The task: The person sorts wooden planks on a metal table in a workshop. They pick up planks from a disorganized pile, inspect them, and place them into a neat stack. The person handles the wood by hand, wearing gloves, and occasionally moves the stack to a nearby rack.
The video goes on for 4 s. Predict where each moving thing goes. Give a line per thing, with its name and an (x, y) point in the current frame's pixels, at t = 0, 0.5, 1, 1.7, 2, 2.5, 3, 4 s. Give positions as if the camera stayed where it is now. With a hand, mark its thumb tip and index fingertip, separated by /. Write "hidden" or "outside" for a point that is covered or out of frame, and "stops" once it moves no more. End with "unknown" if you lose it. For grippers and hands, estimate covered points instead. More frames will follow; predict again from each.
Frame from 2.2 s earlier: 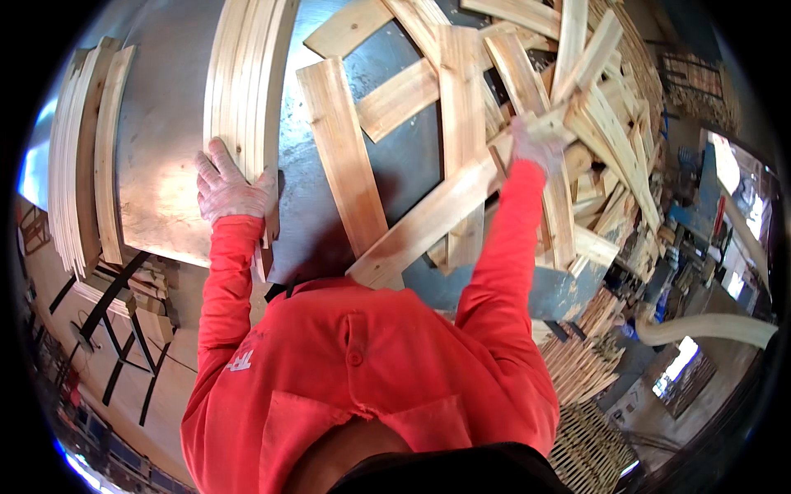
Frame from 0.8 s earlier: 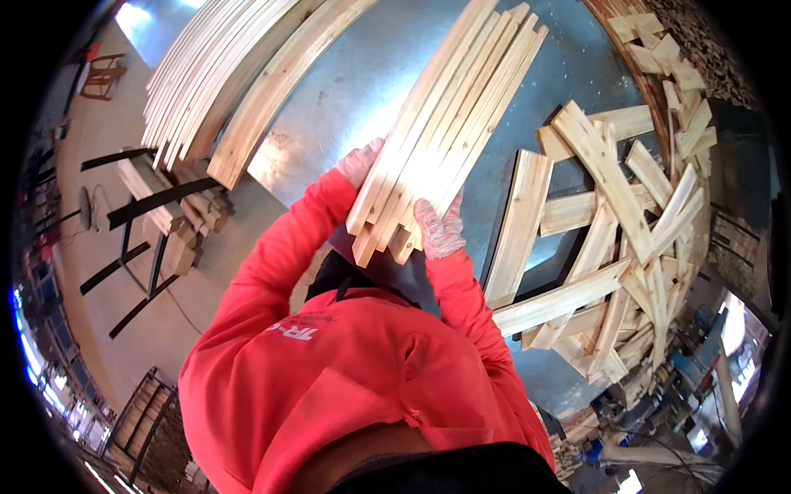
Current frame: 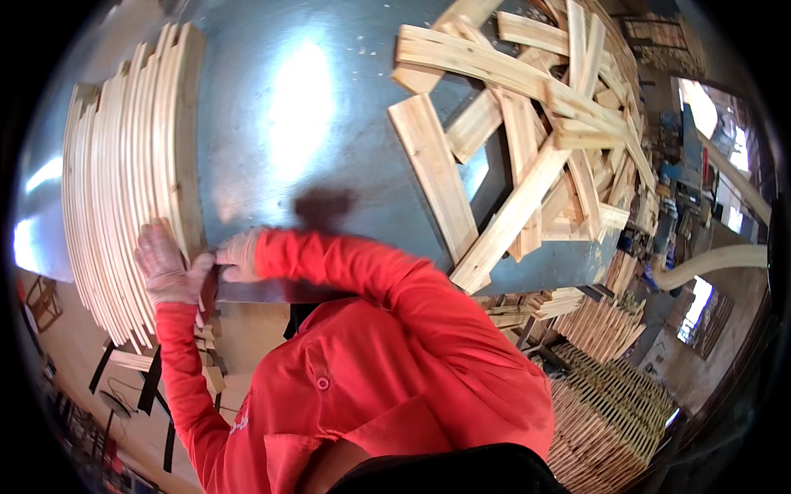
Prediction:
bundle of wooden planks: (158, 167) (166, 189) stops
pale knotted wooden plank: (494, 68) (414, 76) (368, 92) (101, 305) (127, 386) (168, 428) (152, 385) (153, 206)
light wooden plank: hidden (579, 120) (588, 116) (293, 170) (249, 186) (206, 188) (235, 179) (191, 170)
left hand: (201, 256)/(154, 223) (354, 201)/(311, 159) (422, 161)/(407, 136) (122, 332)/(108, 331) (173, 405)/(161, 406) (204, 424)/(200, 426) (175, 382)/(177, 386) (161, 337)/(167, 311)
right hand: (231, 282)/(211, 248) (444, 101)/(463, 44) (533, 98)/(575, 99) (290, 238)/(311, 176) (226, 232)/(227, 196) (209, 229)/(223, 196) (258, 189)/(272, 178) (106, 75)/(111, 51)

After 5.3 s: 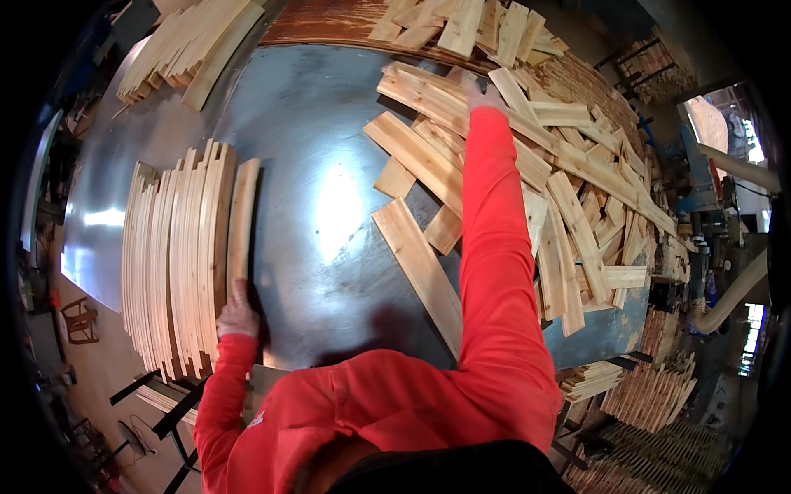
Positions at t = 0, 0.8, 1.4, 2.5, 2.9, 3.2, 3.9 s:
pale knotted wooden plank: (242, 241) (380, 237) (319, 232) hidden hidden hidden hidden
wide knotted wooden plank: (463, 105) (355, 70) (355, 115) (343, 262) (303, 251) hidden hidden
tan wooden plank: hidden (434, 138) (434, 138) (439, 263) (441, 245) (351, 276) hidden
whitish wooden plank: (522, 277) (522, 277) (522, 277) (522, 277) (522, 277) (522, 277) (424, 262)
left hand: (252, 313)/(229, 282) (359, 224)/(373, 217) (316, 232)/(312, 231) (324, 226)/(315, 214) (287, 217)/(271, 197) (326, 234)/(314, 225) (353, 252)/(308, 236)
right hand: (466, 88)/(485, 88) (404, 215)/(404, 175) (347, 153)/(368, 124) (437, 282)/(416, 238) (411, 223)/(440, 191) (399, 311)/(436, 280) (411, 319)/(442, 275)

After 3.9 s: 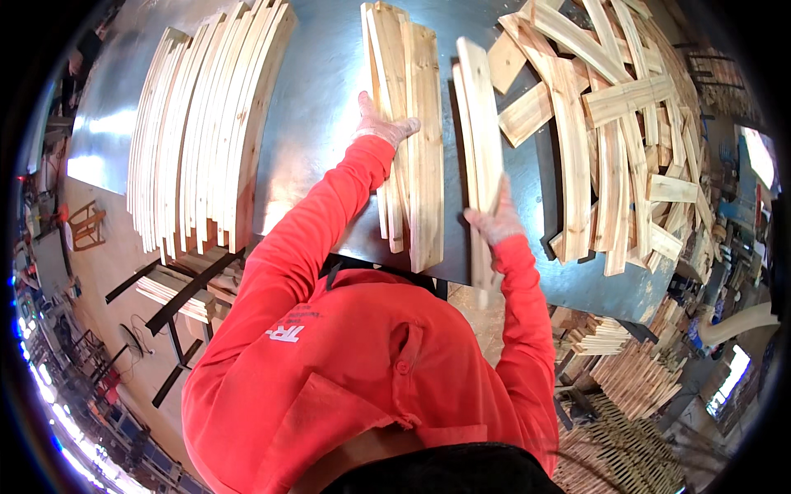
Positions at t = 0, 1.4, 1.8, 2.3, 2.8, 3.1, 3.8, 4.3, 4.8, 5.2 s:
bundle of wooden planks: (405, 136) (368, 89) (357, 102) (369, 103) (364, 105) (366, 108) (372, 98) (366, 100) (369, 107) (353, 117)
broad tan wooden plank: hidden (506, 11) (499, 48) (546, 100) stops
orange-streaked wooden plank: hidden (559, 82) (559, 82) (569, 96) (490, 131) (466, 137) (535, 68) (447, 107) (420, 131) (486, 129)
left hand: (417, 121)/(364, 99) (373, 169)/(328, 127) (369, 163)/(321, 125) (368, 163)/(327, 119) (370, 165)/(329, 121) (373, 167)/(329, 124) (373, 171)/(329, 128) (374, 177)/(327, 132) (375, 177)/(332, 128) (344, 144)/(329, 108)
right hand: (465, 209)/(505, 171) (443, 19)/(481, 18) (475, 75)/(509, 56) (533, 112)/(562, 100) (497, 152)/(492, 147) (466, 152)/(463, 145) (531, 113)/(546, 92) (424, 188)/(446, 153) (403, 144)/(406, 125) (488, 142)/(493, 130)

